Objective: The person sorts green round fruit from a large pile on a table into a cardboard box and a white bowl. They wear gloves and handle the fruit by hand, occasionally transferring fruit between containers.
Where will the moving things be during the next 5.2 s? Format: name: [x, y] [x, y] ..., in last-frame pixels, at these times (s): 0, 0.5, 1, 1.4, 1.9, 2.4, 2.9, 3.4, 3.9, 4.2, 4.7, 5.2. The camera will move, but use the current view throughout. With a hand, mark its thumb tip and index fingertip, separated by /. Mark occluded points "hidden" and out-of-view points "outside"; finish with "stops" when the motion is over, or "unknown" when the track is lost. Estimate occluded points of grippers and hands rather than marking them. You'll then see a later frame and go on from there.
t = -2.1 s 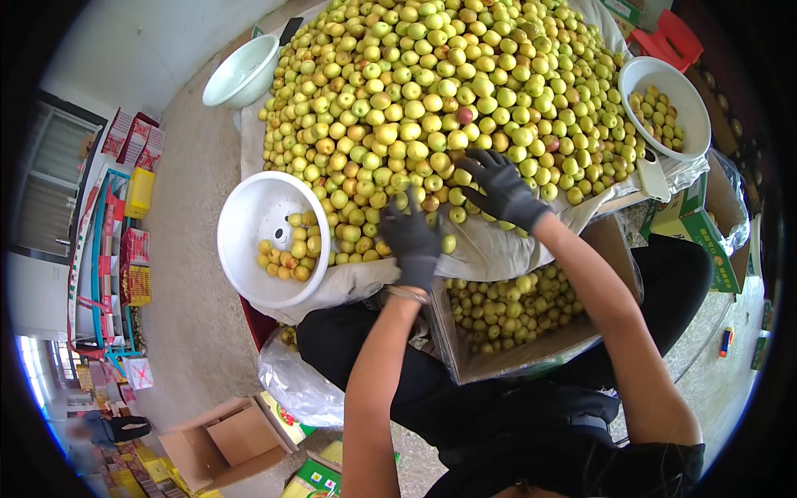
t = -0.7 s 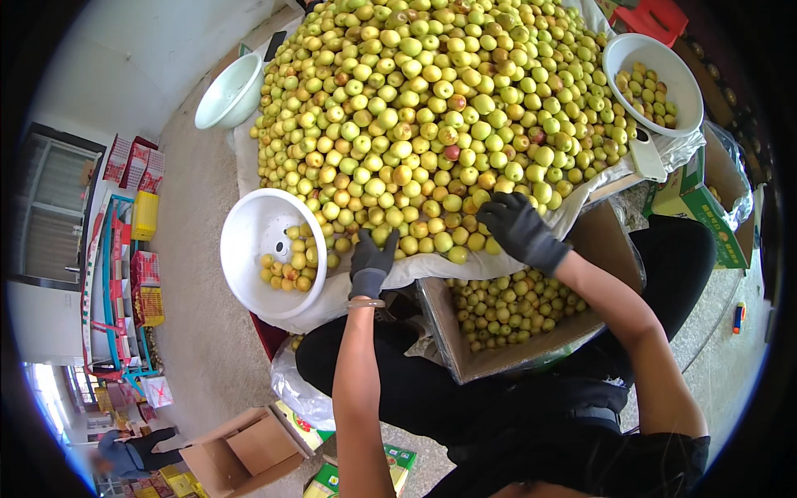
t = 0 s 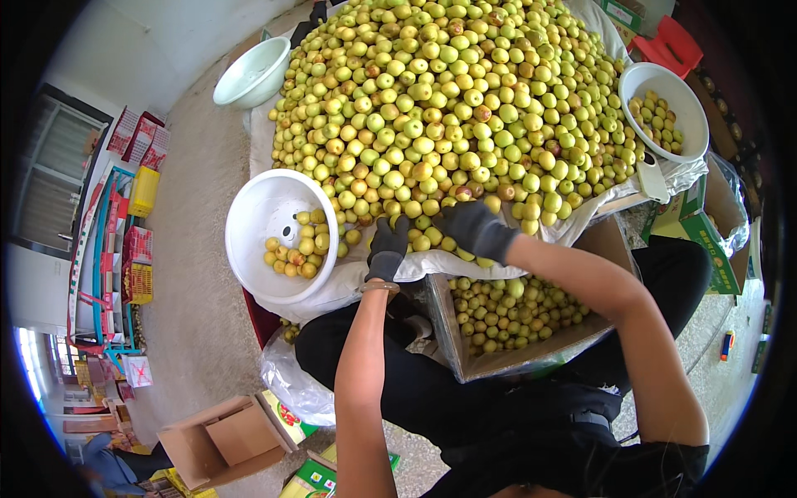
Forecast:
pair of small yellow fruits: hidden hidden hidden hidden [424, 235] [273, 304] hidden hidden hidden hidden hidden hidden
small green fruit: hidden hidden hidden hidden hidden hidden hidden hidden [446, 269] [347, 325] hidden hidden
left hand: [406, 216]/[388, 221] [402, 227]/[388, 222] [428, 219]/[408, 215] [476, 235]/[469, 212] [414, 210]/[424, 208] [264, 295]/[272, 285] [372, 270]/[378, 261] [484, 258]/[479, 239] [481, 272]/[480, 268] [361, 319]/[360, 317] [343, 275]/[336, 264] [479, 216]/[463, 193]
right hand: [455, 229]/[450, 226] [334, 227]/[336, 226] [489, 185]/[477, 166] [444, 174]/[438, 165] [450, 122]/[445, 110] [566, 166]/[563, 163] [566, 196]/[572, 182] [535, 213]/[547, 184] [471, 231]/[471, 225] [455, 246]/[459, 234] [521, 171]/[526, 155] [530, 240]/[528, 217]

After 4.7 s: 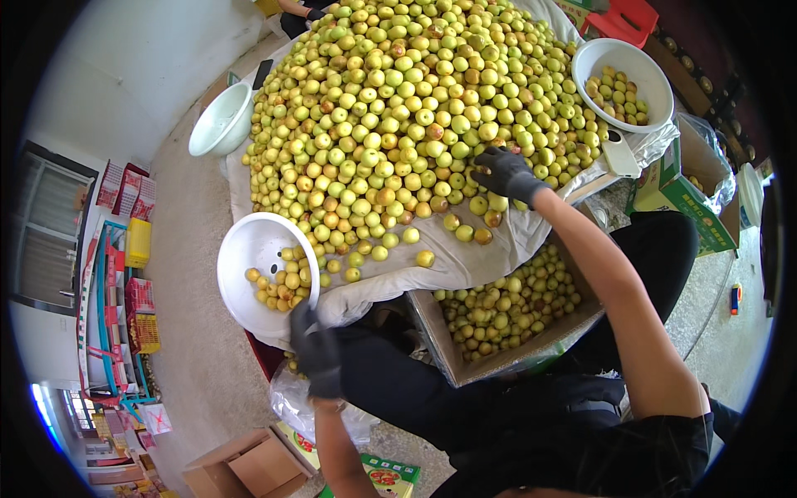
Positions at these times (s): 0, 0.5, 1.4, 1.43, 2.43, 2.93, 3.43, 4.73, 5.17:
white table cloth: [471, 266] [471, 266] [471, 266] [471, 266] [471, 266] [471, 266] [471, 266] [500, 246] [492, 225]
bunch of green fruits: hidden [464, 250] [494, 256] [493, 269] hidden hidden hidden hidden hidden
brown-blotched yellow fruit: hidden hidden hidden hidden [407, 242] [271, 270] hidden hidden hidden
left hand: [322, 308]/[314, 298] [444, 230]/[425, 211] [477, 253]/[461, 240] [480, 258]/[465, 246] [379, 233]/[410, 230] [274, 266]/[260, 269] [383, 246]/[363, 247] [459, 249]/[472, 250] [438, 223]/[461, 233]
right hand: [476, 179]/[480, 162] [494, 245]/[489, 223] [512, 260]/[506, 233] [515, 263]/[509, 237] [409, 171]/[408, 152] [458, 217]/[448, 202] [518, 187]/[519, 174] [491, 337]/[476, 328] [545, 311]/[526, 296]

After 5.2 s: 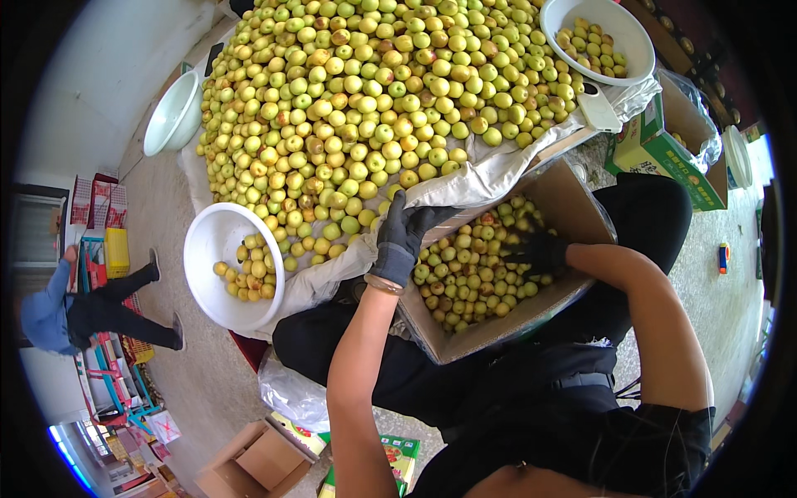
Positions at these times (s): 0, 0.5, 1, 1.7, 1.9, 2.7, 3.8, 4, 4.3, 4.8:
white table cloth: [458, 189] [447, 194] [443, 200] [382, 243] stops
few yellow fruits: hidden hidden hidden hidden hidden [346, 248] [243, 266] [243, 269] hidden hidden
left hand: [399, 192]/[426, 200] [407, 193]/[432, 206] [411, 192]/[439, 205] [269, 395]/[275, 383] [265, 372]/[261, 366] [332, 229]/[323, 218] [227, 271]/[236, 249] [230, 273]/[241, 251] [318, 217]/[326, 214] [334, 210]/[340, 208]
right hand: [525, 273]/[504, 259] [463, 306]/[443, 299] [445, 275]/[446, 276] [412, 274]/[403, 261] [379, 185]/[375, 177] [299, 211]/[310, 199] [217, 234]/[220, 223] [222, 251]/[218, 240] [338, 117]/[324, 105] [302, 193]/[299, 180]

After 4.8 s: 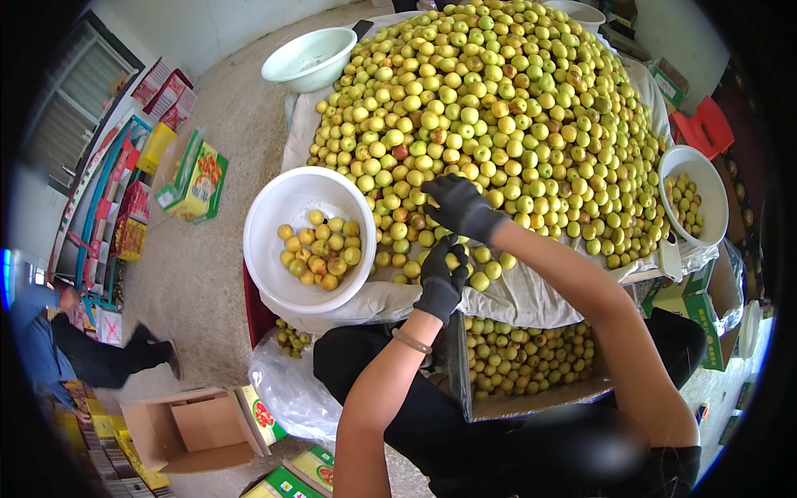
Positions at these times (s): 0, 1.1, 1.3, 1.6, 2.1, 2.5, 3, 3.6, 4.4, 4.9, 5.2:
handful of yellow fruits: [452, 261] [433, 269] [427, 271] [358, 241] hidden hidden hidden hidden hidden hidden hidden
handful of yellow fruits: hidden hidden hidden hidden hidden [435, 258] [469, 265] [474, 269] [488, 281] [507, 293] [509, 308]
left hand: [445, 240]/[450, 241] [405, 245]/[432, 243] [404, 250]/[435, 236] [325, 233]/[358, 218] [415, 236]/[427, 238] [423, 236]/[441, 238] [469, 240]/[481, 234] [446, 230]/[481, 229] [474, 250]/[490, 260] [500, 260]/[513, 278] [510, 280]/[516, 288]
right hand: [427, 208]/[428, 194] [415, 189]/[410, 184] [436, 235]/[432, 225] [509, 203]/[508, 191] [403, 175]/[396, 164] [429, 212]/[425, 192] [492, 112]/[491, 103] [456, 228]/[456, 207] [453, 182]/[449, 168] [306, 369]/[292, 347] [463, 222]/[453, 210]

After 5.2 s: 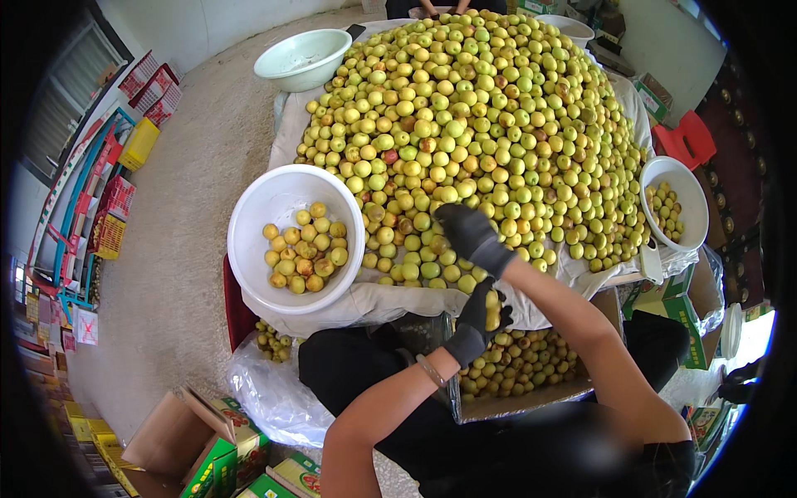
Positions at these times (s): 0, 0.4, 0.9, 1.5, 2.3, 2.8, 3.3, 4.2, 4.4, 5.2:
handful of yellow fruits: [492, 310] [498, 319] [496, 321] [480, 317] [488, 326] [481, 336] [488, 336] [495, 331] [490, 313] [427, 266]
yellow-green round fruit: hidden hidden [470, 254] [296, 392] hidden hidden hidden hidden hidden hidden
left hand: [493, 283]/[498, 290] [501, 288]/[506, 305] [496, 290]/[507, 306] [478, 287]/[487, 301] [484, 295]/[494, 310] [479, 312]/[488, 320] [488, 306]/[496, 321] [494, 299]/[503, 315] [481, 283]/[494, 298] [391, 253]/[420, 231]
right hand: [446, 226]/[437, 214] [471, 224]/[469, 214] [473, 269]/[474, 240] [308, 374]/[293, 339] [536, 242]/[538, 230] [477, 285]/[476, 275] [468, 218]/[463, 210] [465, 179]/[470, 162] [453, 168]/[464, 159] [465, 173]/[465, 167]

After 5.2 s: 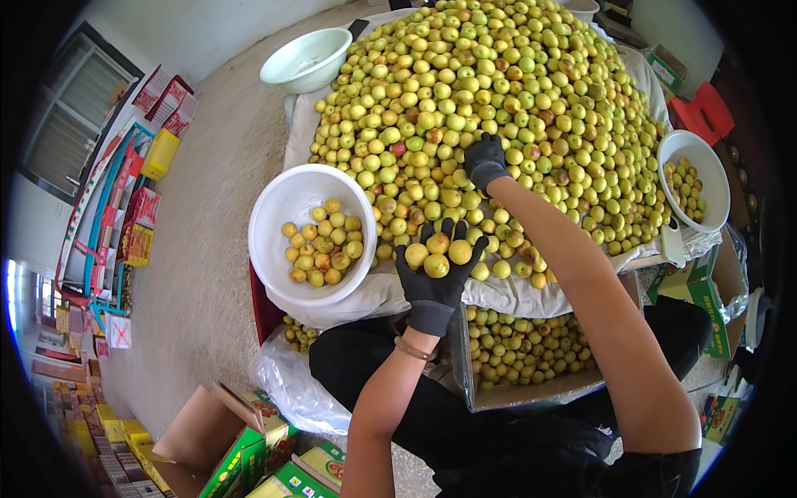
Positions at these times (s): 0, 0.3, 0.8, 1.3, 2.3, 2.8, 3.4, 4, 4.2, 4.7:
handful of yellow fruits: [437, 255] [399, 247] hidden hidden hidden hidden hidden hidden hidden hidden
bunch of green fruits: hidden hidden hidden hidden hidden [515, 251] [523, 258] [543, 305] hidden hidden
left hand: [401, 244]/[429, 221] [363, 244]/[394, 219] [431, 273]/[449, 265] [280, 346]/[276, 335] [332, 252]/[324, 239] [263, 319]/[241, 320] [476, 248]/[434, 234] [539, 287]/[536, 285] [530, 252]/[523, 235] [530, 262]/[523, 242]
right hand: [478, 160]/[477, 154] [480, 168]/[484, 155] [471, 304]/[465, 277] [575, 322]/[580, 298] [547, 359]/[543, 349] [551, 354]/[549, 341] [579, 240]/[585, 225] [560, 288]/[553, 272] [556, 236]/[557, 220] [550, 257]/[547, 229]

